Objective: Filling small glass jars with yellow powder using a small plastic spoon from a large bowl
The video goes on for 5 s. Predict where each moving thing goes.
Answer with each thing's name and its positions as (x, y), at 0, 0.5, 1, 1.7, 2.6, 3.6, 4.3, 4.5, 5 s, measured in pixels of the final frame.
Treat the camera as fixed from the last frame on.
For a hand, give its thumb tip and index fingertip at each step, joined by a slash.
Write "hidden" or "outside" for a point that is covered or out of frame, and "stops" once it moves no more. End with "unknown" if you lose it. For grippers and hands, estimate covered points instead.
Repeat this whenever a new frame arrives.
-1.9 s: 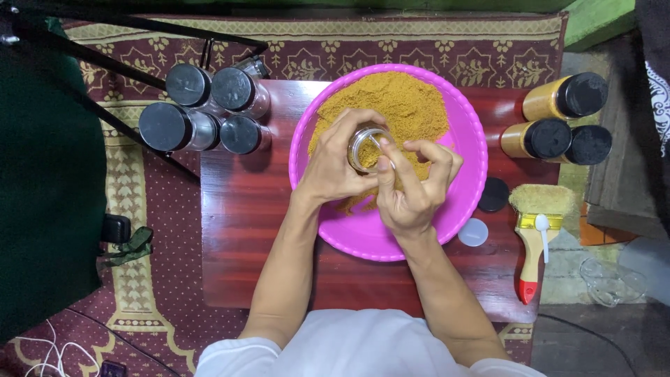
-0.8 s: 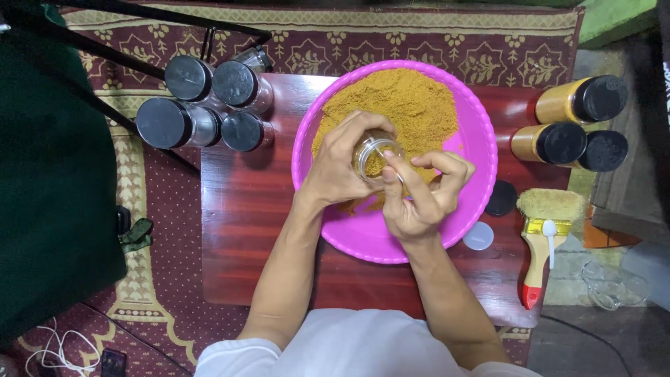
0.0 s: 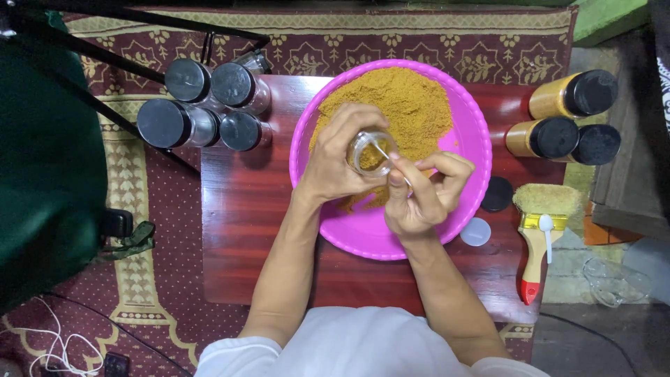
small clear open jar: (370, 153) (371, 159) (401, 142) (384, 146) (381, 141) stops
small white plastic spoon: (385, 155) (385, 163) (416, 138) (401, 137) (400, 139) (392, 137) (396, 139) stops
left hand: (397, 167)/(392, 126) (402, 173)/(385, 130) (434, 158)/(418, 108) (398, 162)/(400, 120) (398, 153)/(395, 107) (403, 159)/(408, 110) (410, 145)/(392, 107) (417, 153)/(401, 111) (404, 151)/(400, 106)
right hand: (390, 169)/(390, 153) (391, 178)/(391, 162) (416, 130)/(408, 125) (411, 137)/(406, 133) (409, 144)/(407, 136) (396, 140)/(392, 131) (408, 148)/(401, 134) (394, 146)/(389, 136) (412, 154)/(404, 139)

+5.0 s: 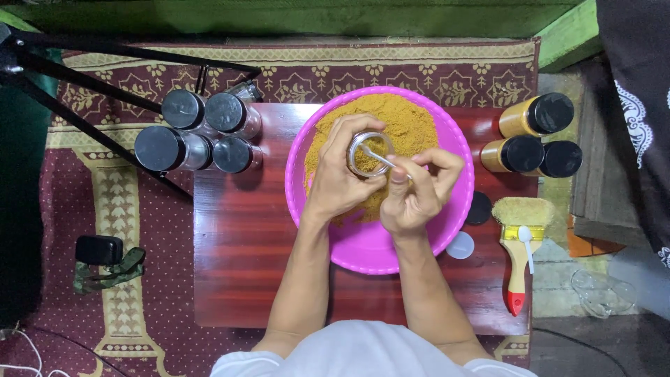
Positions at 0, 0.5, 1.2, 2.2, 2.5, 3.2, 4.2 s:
small clear open jar: (370, 154) (367, 159) (373, 157) (376, 151) (373, 156) (371, 158) (376, 171)
left hand: (389, 165)/(384, 124) (398, 171)/(375, 129) (402, 166)/(385, 129) (399, 168)/(386, 124) (394, 174)/(384, 129) (398, 175)/(380, 133) (411, 190)/(386, 145)
right hand: (396, 167)/(389, 155) (392, 166)/(385, 162) (398, 163)/(389, 154) (396, 151)/(387, 148) (400, 162)/(391, 154) (409, 166)/(400, 154) (397, 172)/(389, 163)

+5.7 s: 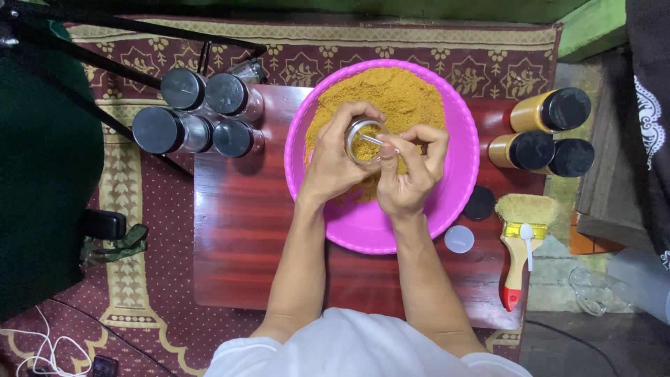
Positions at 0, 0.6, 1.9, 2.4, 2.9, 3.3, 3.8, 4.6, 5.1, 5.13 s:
small clear open jar: (366, 142) (364, 152) (357, 184) (360, 188) (357, 196) (359, 198) (363, 200) (359, 196) stops
small white plastic spoon: (375, 140) (381, 148) (380, 186) (374, 191) (370, 196) (371, 199) (365, 208) (373, 203) stops
left hand: (396, 159)/(378, 116) (388, 166)/(371, 128) (383, 198)/(363, 159) (386, 201)/(370, 164) (383, 208)/(370, 172) (377, 217)/(364, 172) (377, 216)/(378, 177) (379, 210)/(373, 174) (386, 209)/(367, 172) (385, 208)/(367, 172)
right hand: (384, 143)/(378, 135) (393, 153)/(386, 142) (399, 194)/(387, 179) (380, 200)/(378, 186) (377, 207)/(377, 195) (378, 212)/(377, 196) (367, 216)/(365, 198) (378, 218)/(378, 201) stops

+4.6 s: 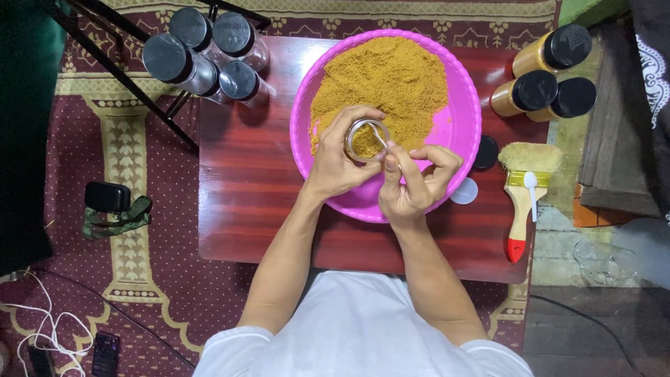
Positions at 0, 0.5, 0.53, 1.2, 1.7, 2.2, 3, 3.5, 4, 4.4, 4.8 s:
small white plastic spoon: (382, 142) (379, 139) (380, 140) (380, 141) (381, 141) (381, 137) (373, 141) (365, 143) (365, 145) (373, 145) (376, 146)
right hand: (388, 155)/(387, 141) (385, 151)/(384, 137) (385, 151)/(385, 138) (384, 154)/(385, 140) (386, 155)/(385, 139) (388, 152)/(387, 137) (371, 143)/(371, 134) (365, 146)/(364, 138) (364, 151)/(363, 138) (375, 153)/(376, 141) (383, 154)/(380, 143)

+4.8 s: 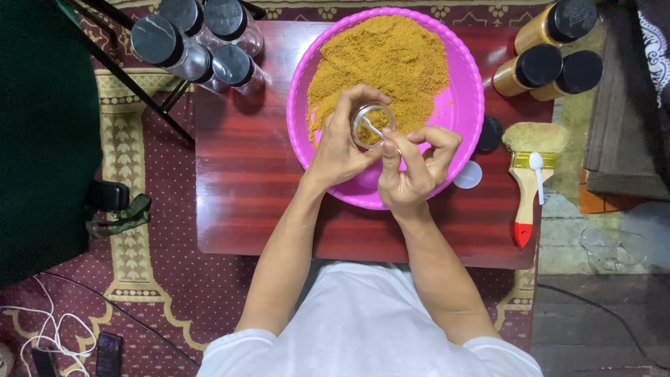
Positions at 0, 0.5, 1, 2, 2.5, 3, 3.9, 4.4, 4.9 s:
left hand: (401, 142)/(382, 94) (392, 143)/(389, 97) (392, 147)/(378, 96) (392, 145)/(384, 99) (392, 142)/(382, 100) (400, 151)/(372, 101) (401, 147)/(379, 99) (400, 146)/(389, 103) (395, 142)/(389, 110)

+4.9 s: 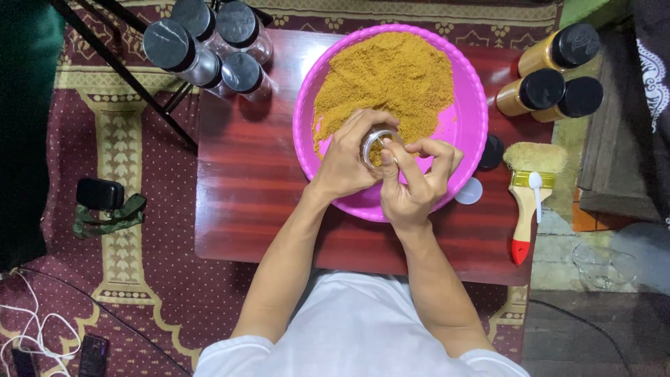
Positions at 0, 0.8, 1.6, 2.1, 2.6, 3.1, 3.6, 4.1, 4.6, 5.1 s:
left hand: (402, 155)/(397, 123) (407, 162)/(394, 117) (407, 157)/(387, 115) (404, 152)/(400, 119) (402, 153)/(396, 120) (399, 156)/(394, 118) (395, 156)/(396, 122) (404, 155)/(395, 118) (399, 151)/(391, 112) (402, 153)/(401, 119)

